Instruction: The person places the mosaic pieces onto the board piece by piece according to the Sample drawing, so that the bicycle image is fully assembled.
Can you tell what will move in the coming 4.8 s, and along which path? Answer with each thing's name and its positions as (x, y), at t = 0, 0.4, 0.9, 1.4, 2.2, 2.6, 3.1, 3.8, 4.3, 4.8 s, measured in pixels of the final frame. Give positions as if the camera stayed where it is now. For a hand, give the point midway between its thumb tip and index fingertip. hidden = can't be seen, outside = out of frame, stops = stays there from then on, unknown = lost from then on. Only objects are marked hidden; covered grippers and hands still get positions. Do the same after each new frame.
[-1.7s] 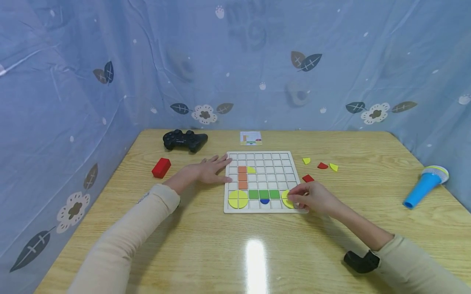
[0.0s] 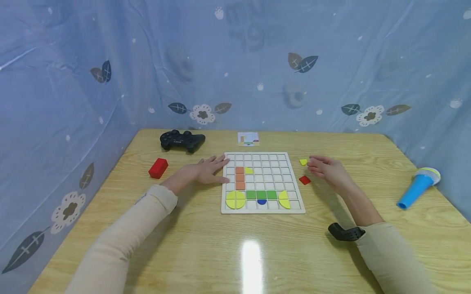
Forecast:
yellow quarter-circle mosaic piece: (302, 162) (302, 162) (302, 161) (302, 161) (299, 167) (294, 183) (295, 192) (292, 196) stops
right hand: (313, 158) (311, 150) (306, 155) (303, 159) (301, 165) (296, 183) (296, 190) (295, 193) (297, 187) (329, 171)

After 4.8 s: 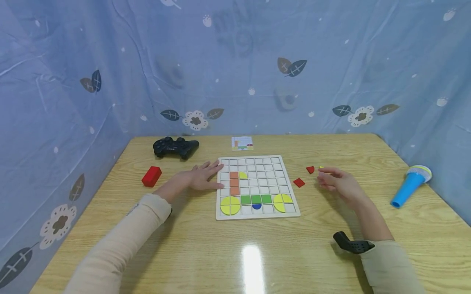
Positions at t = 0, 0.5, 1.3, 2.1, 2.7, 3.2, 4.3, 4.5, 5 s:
yellow quarter-circle mosaic piece: (321, 167) (321, 167) (321, 169) (319, 167) (309, 172) (298, 190) (289, 207) stops
right hand: (322, 172) (341, 165) (325, 167) (320, 167) (313, 171) (298, 188) (292, 204) (292, 206) (291, 201)

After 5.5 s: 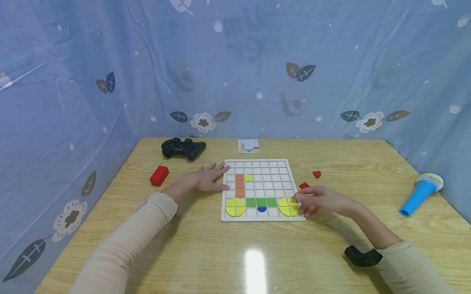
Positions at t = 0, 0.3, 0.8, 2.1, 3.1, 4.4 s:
red quarter-circle mosaic piece: (317, 174) (317, 174) (317, 174) (316, 172) (301, 171) (285, 187)
right hand: (299, 200) (310, 196) (332, 180) (315, 171) (302, 172) (288, 185)

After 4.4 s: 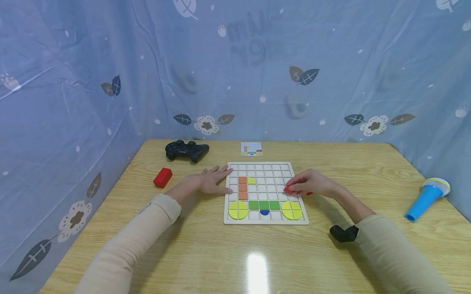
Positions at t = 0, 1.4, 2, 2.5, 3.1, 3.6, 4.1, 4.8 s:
right hand: (291, 188) (282, 189) (286, 179) (298, 175) (308, 188) (310, 191) (313, 189) (308, 187)

